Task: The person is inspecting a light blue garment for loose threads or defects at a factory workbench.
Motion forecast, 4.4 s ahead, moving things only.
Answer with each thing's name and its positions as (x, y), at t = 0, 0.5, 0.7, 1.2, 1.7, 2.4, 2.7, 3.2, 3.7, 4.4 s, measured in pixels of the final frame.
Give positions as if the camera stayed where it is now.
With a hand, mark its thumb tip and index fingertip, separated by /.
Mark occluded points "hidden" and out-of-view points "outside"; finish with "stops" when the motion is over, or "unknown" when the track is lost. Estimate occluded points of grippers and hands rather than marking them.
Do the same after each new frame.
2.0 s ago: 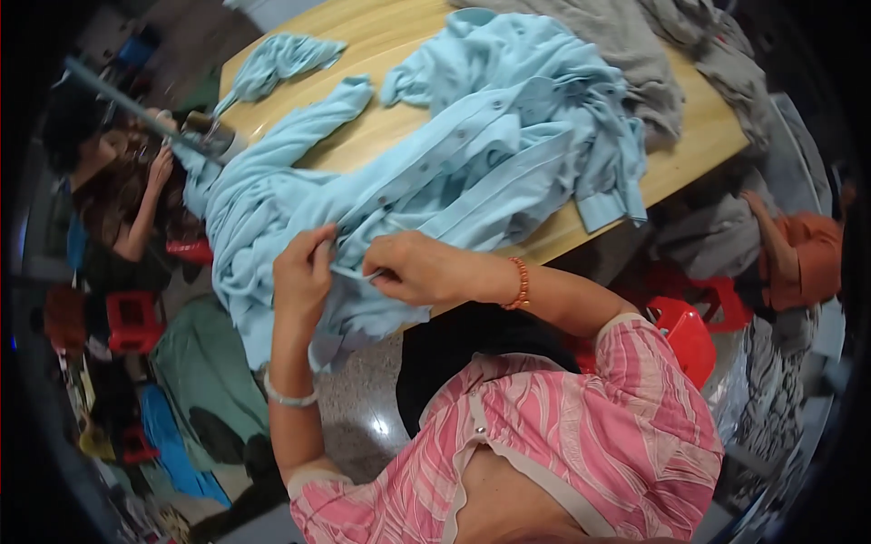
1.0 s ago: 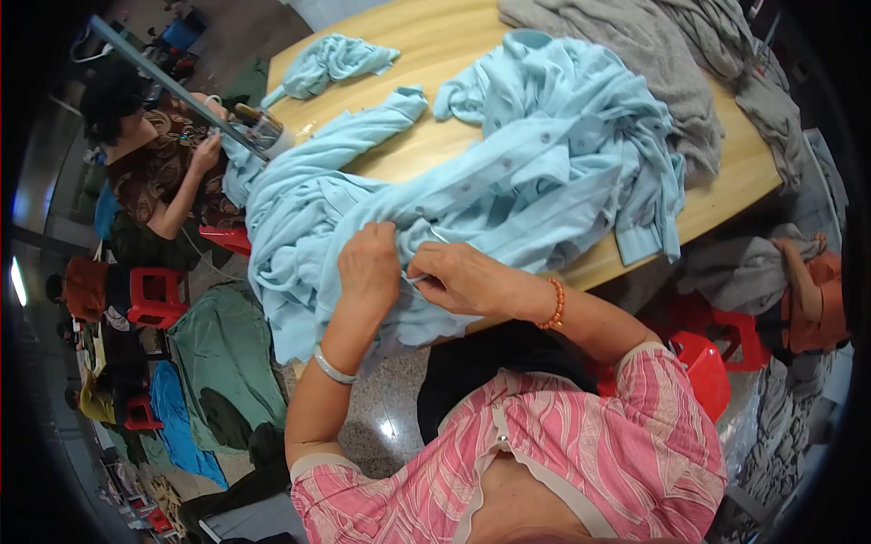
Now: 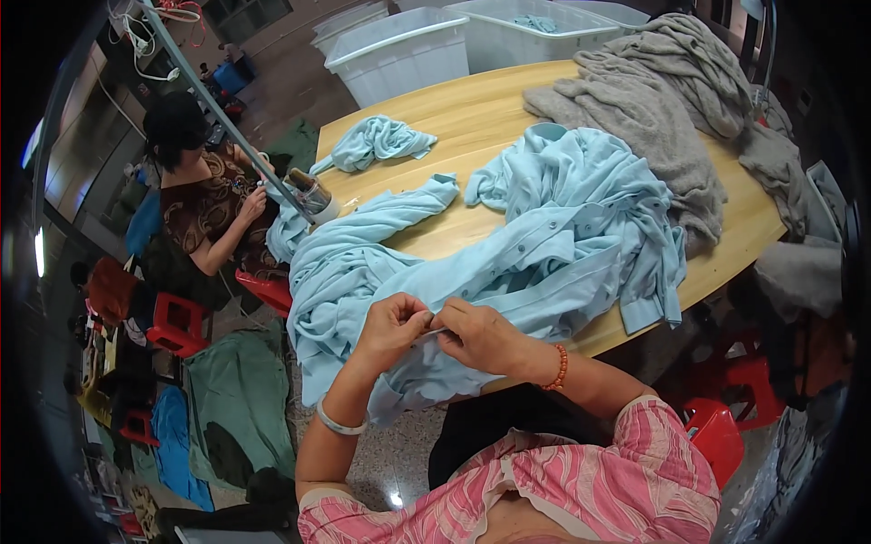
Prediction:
light blue buttoned cardigan: (456, 296) (484, 302) (486, 295) (493, 293) (492, 295) (472, 304) (461, 312) (465, 302) (487, 305) (483, 291)
left hand: (429, 311)/(427, 314) (422, 322)/(423, 326) (416, 322)/(419, 325) (418, 327)/(419, 323) (418, 327)/(420, 327) (420, 333)/(420, 332) (417, 327)/(420, 315) (454, 338)/(447, 329) (440, 323)/(450, 316) (452, 300)/(448, 302)
right hand: (443, 341)/(442, 331) (435, 335)/(437, 327) (431, 337)/(437, 330) (436, 337)/(444, 328) (438, 342)/(442, 335) (447, 344)/(447, 333) (477, 332)/(475, 323) (468, 319)/(470, 330) (463, 334)/(467, 328) (465, 334)/(465, 327)

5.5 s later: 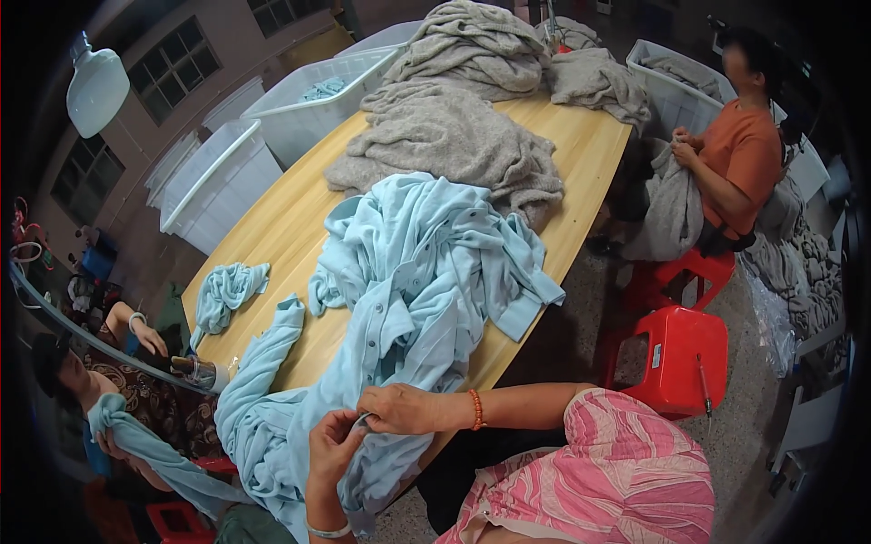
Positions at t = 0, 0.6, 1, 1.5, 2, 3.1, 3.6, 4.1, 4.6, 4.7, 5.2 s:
left hand: (361, 425)/(358, 418) (356, 423)/(358, 422) (339, 424)/(339, 422) (379, 423)/(375, 416) (358, 417)/(360, 401) (367, 392)/(369, 397) (372, 404)/(370, 394) (368, 399)/(370, 401) (348, 403)/(344, 394) (357, 401)/(349, 386) (391, 395)/(386, 399)
right hand: (370, 420)/(367, 409) (376, 422)/(375, 415) (384, 418)/(383, 412) (385, 417)/(382, 409) (389, 422)/(387, 411) (384, 400)/(378, 389) (381, 402)/(377, 391) (390, 403)/(383, 395) (399, 393)/(399, 385) (400, 386)/(398, 380) (390, 381)/(398, 388)

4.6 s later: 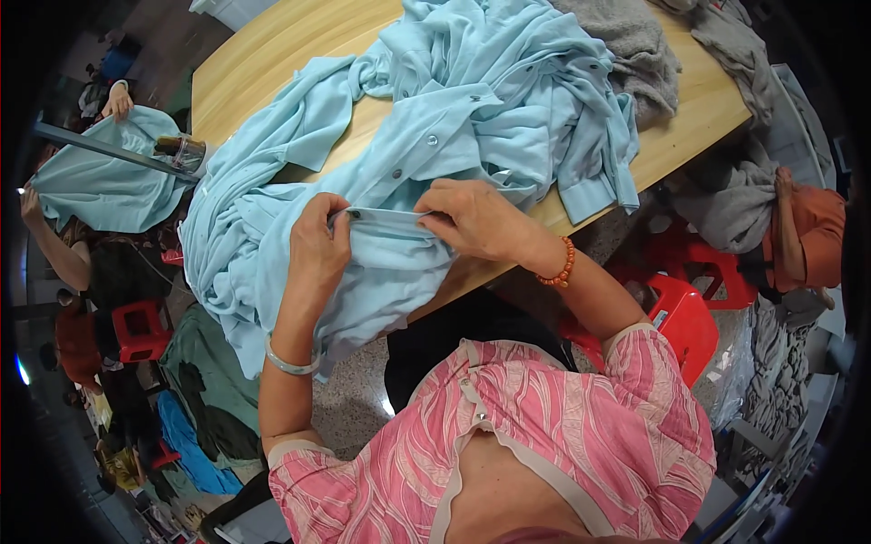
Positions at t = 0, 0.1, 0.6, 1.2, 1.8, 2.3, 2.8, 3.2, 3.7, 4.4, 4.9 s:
light blue buttoned cardigan: (378, 224) (386, 222) (388, 225) (385, 220) (380, 220) (391, 220) (393, 220) (390, 227) (392, 224) stops
left hand: (352, 216)/(352, 203) (366, 216)/(364, 194) (409, 222)/(401, 224) (395, 218)/(400, 209) (409, 186)/(404, 184) (410, 201)/(410, 206) (399, 207)/(399, 202) (399, 211)/(402, 210) (377, 209)/(376, 202) (430, 224)/(422, 218) (426, 220)/(417, 211)
right hand: (423, 223)/(425, 214) (428, 215)/(428, 207) (417, 204)/(421, 216) (417, 216)/(421, 204) (429, 216)/(431, 205) (429, 215)/(425, 198) (426, 214)/(424, 202) (430, 217)/(425, 208) (448, 216)/(450, 207) (448, 205)/(446, 213) (439, 213)/(443, 208)

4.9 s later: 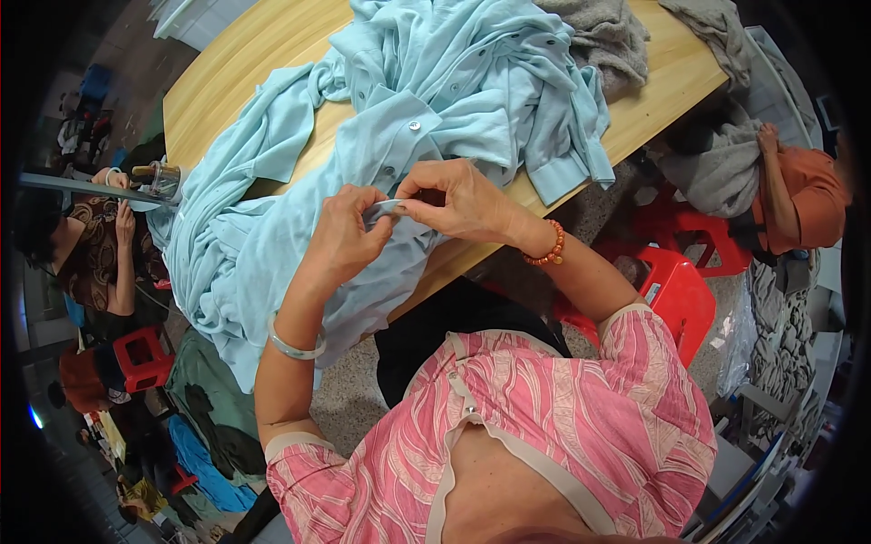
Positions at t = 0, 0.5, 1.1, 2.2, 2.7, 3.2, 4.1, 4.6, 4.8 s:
light blue buttoned cardigan: (365, 228) (366, 228) (376, 227) (376, 217) (386, 213) (368, 223) (364, 239) (368, 226) (366, 228)
left hand: (393, 219)/(384, 210) (386, 177)/(386, 165) (388, 167)/(380, 165) (396, 174)/(395, 179) (405, 195)/(406, 180) (397, 196)/(399, 193) (360, 221)/(354, 208) (401, 230)/(393, 221) (396, 226)/(386, 224)
right hand: (403, 210)/(407, 205) (410, 206)/(411, 196) (411, 204)/(410, 197) (411, 198)/(416, 179) (415, 194)/(427, 184) (422, 199)/(419, 188) (429, 215)/(428, 207) (426, 215)/(422, 209) (416, 223)/(419, 213)

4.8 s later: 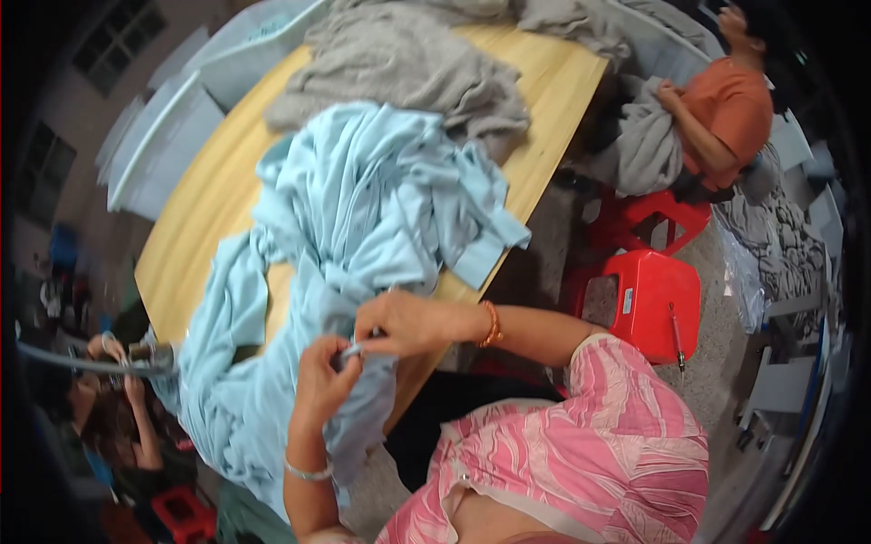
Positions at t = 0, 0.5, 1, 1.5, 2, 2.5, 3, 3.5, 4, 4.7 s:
light blue buttoned cardigan: (333, 367) (343, 363) (338, 362) (330, 369) (331, 360) (336, 370) (338, 365) (335, 372) (337, 365) (373, 92)
left hand: (358, 357)/(350, 357) (340, 339)/(339, 330) (335, 325)/(335, 324) (344, 335)/(344, 339) (353, 343)/(353, 337) (353, 336)/(357, 336) (358, 341)/(358, 344) (314, 414)/(300, 407) (297, 430)/(282, 417) (356, 443)/(333, 431)
right hand: (369, 352)/(370, 342) (379, 350)/(376, 343) (369, 345)/(369, 338) (360, 349)/(357, 335) (366, 340)/(358, 330) (374, 334)/(362, 328) (380, 338)/(365, 336) (382, 312)/(368, 312) (377, 365)/(329, 321) outside

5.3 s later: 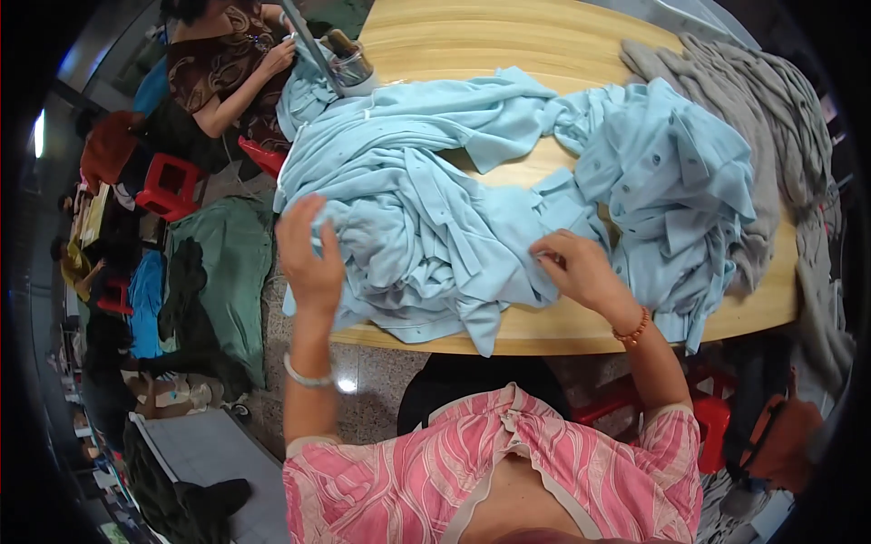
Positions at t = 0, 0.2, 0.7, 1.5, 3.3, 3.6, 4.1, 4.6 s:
light blue buttoned cardigan: (401, 116) (398, 117) (413, 113) (350, 91) (742, 124) (451, 219) (477, 256) (475, 259)
left hand: (343, 232)/(335, 207) (298, 200)/(296, 180) (287, 214)/(289, 199) (291, 74)/(305, 35) unknown
right hand: (542, 262)/(537, 245) (562, 244)/(559, 237) (511, 161)/(512, 139) (412, 142)/(405, 73) unknown

